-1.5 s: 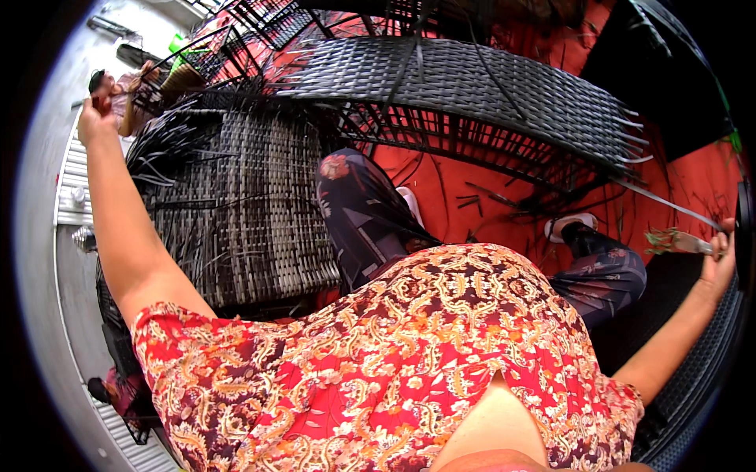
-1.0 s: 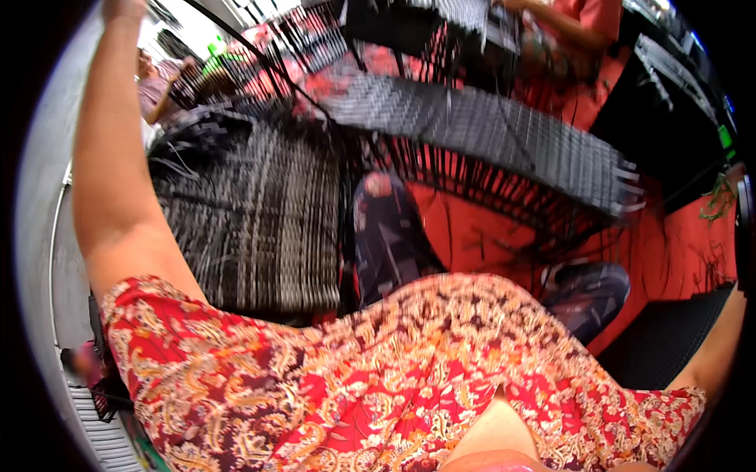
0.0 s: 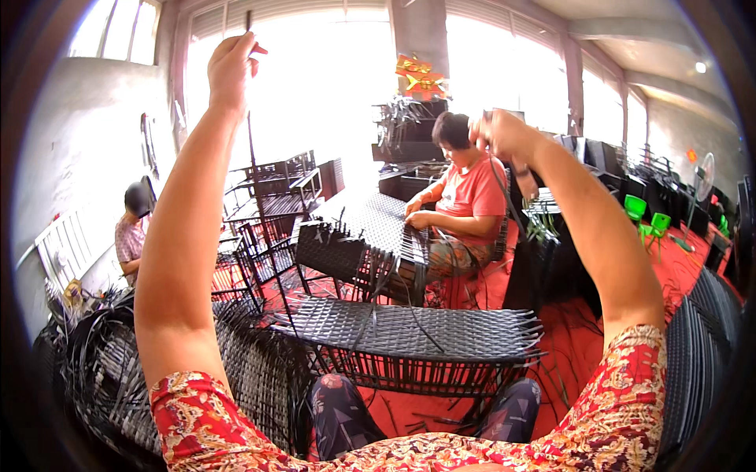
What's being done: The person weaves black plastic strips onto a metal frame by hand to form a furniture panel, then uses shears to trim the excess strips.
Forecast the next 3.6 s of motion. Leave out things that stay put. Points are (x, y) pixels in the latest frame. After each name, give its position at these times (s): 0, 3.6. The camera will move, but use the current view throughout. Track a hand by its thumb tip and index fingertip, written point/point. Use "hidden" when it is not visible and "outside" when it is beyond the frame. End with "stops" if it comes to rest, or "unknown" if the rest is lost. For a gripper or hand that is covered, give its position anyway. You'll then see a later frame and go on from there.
long black plastic strip: (252, 147) (274, 154)
left hand: (252, 36)/(259, 40) (311, 36)/(309, 40)
right hand: (472, 122)/(473, 140) (514, 348)/(514, 348)

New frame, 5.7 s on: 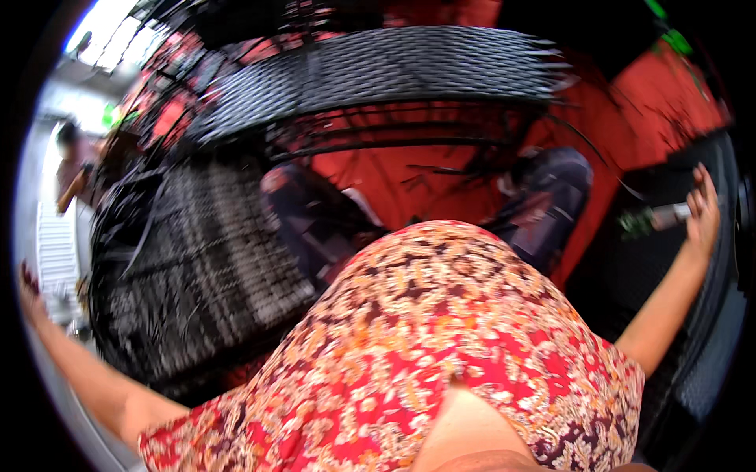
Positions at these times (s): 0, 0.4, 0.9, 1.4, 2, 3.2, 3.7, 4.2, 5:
metal shears with green tassel: (666, 216) (636, 244) (614, 260) (616, 273) (637, 252) (559, 113) (566, 115) (570, 113) (552, 110)
long black plastic strip: (585, 142) (533, 124) (451, 107) (366, 101) (402, 107) (394, 102) (370, 102) (355, 104) (389, 102)
right hand: (704, 180)/(699, 165) (667, 202)/(660, 196) (641, 214)/(636, 212) (637, 228)/(632, 227) (627, 245)/(624, 256) (555, 119)/(558, 127) (561, 119)/(568, 124) (564, 115)/(573, 126) (549, 113)/(555, 119)

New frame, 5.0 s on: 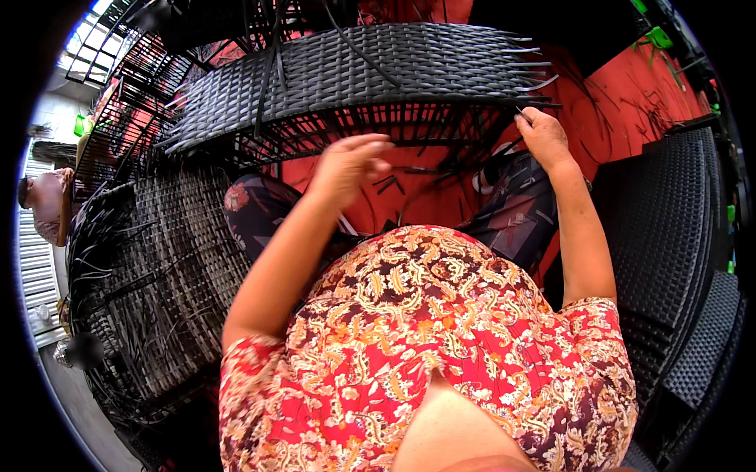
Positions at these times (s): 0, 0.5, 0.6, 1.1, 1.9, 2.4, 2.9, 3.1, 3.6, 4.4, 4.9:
metal shears with green tassel: (521, 112) (506, 116) (503, 116) (549, 150) (545, 149) (540, 154) (535, 162) (534, 146) (525, 98) (529, 93) (579, 145)
long black plastic strip: (354, 109) (341, 108) (340, 112) (348, 108) (355, 106) (352, 109) (345, 110) (349, 108) stops
left hand: (375, 140)/(380, 134) (405, 113)/(406, 115) (403, 112)/(403, 114) (392, 107)/(388, 113) (407, 108)/(403, 112) (403, 104)/(398, 114) (402, 122)/(398, 124) (400, 117)/(400, 123) (402, 109)/(404, 118) stops
right hand: (517, 116)/(524, 121) (502, 118)/(508, 122) (499, 117)/(505, 122) (491, 123)/(491, 110) (489, 123)/(489, 116) (486, 126)/(486, 118) (478, 128)/(480, 124) (479, 129)/(480, 129) (495, 116)/(496, 123) (501, 110)/(507, 115) (510, 107)/(517, 108)

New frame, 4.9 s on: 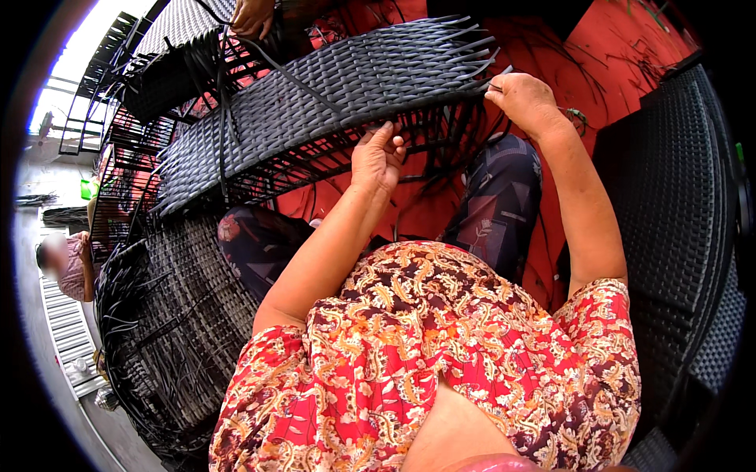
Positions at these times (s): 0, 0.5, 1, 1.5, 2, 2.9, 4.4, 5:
metal shears with green tassel: (569, 116) (598, 104) (591, 105) (550, 103) (499, 105) hidden hidden hidden
long black plastic strip: (333, 131) (339, 129) (333, 130) (332, 133) (318, 136) (301, 112) (331, 103) (319, 105)
metal frame with woven black panel: (324, 101) (324, 101) (324, 101) (324, 101) (309, 111) (297, 99) (328, 86) (318, 86)
left hand: (386, 121)/(385, 124) (384, 120)/(386, 124) (389, 120)/(392, 121) (397, 118)/(398, 121) (405, 115)/(406, 121) (285, 144)/(283, 138) (295, 133)/(298, 130) (294, 138)/(294, 135)
right hand: (489, 92)/(498, 91) (527, 83)/(529, 79) (526, 80)/(527, 76) (538, 83)/(534, 66) (421, 109)/(414, 90) (437, 72)/(436, 53) (452, 78)/(451, 60) (440, 77)/(440, 59)

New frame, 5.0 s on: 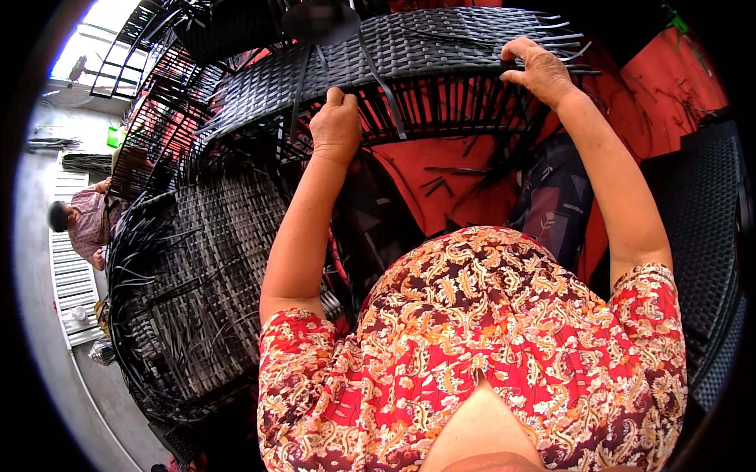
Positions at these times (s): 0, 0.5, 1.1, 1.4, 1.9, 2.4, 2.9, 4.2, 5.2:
long black plastic strip: (384, 80) (386, 81) (396, 75) (400, 76) (398, 73) (402, 70) (403, 69) (404, 83) (400, 97)
left hand: (351, 110)/(352, 107) (400, 95)/(399, 93) (396, 92)/(392, 96) (397, 85)/(390, 85) (414, 89)/(411, 83) (421, 87)/(422, 86) (422, 74)/(418, 75) (439, 90)/(428, 88) (452, 94)/(440, 92)
right hand: (508, 74)/(510, 57) (494, 73)/(497, 55) (494, 71)/(497, 54) (496, 74)/(499, 59) (494, 73)/(497, 56) (488, 70)/(491, 54) (488, 69)/(493, 53) (483, 88)/(487, 75) (493, 94)/(490, 76)

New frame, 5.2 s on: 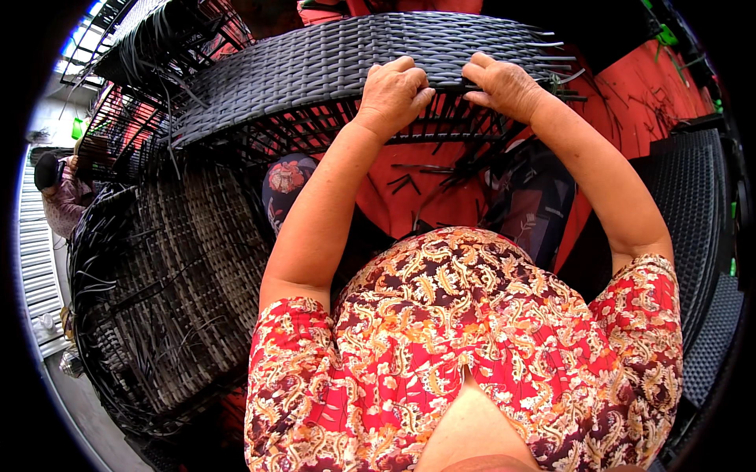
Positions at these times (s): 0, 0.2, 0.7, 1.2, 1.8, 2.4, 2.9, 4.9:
metal shears with green tassel: (547, 83) (532, 76) (536, 71) (548, 78) (562, 87) (563, 84) hidden hidden
long black plastic strip: (378, 92) (371, 92) (372, 94) (380, 94) (379, 90) (376, 89) (358, 94) (363, 86)
metal frame with woven black panel: (369, 67) (363, 69) (357, 68) (375, 63) (375, 62) (372, 65) (349, 67) (363, 67)
left hand: (433, 91)/(420, 89) (432, 92)/(419, 88) (440, 92)/(428, 88) (429, 90)/(416, 89) (423, 92)/(410, 92) (422, 87)/(409, 85) (432, 88)/(420, 83) (282, 126)/(283, 123)
right hand: (473, 95)/(472, 76) (471, 97)/(472, 84) (479, 94)/(484, 87) (537, 95)/(537, 80) (500, 100)/(503, 87) (502, 96)/(503, 83) (447, 95)/(441, 67) (459, 87)/(459, 63)

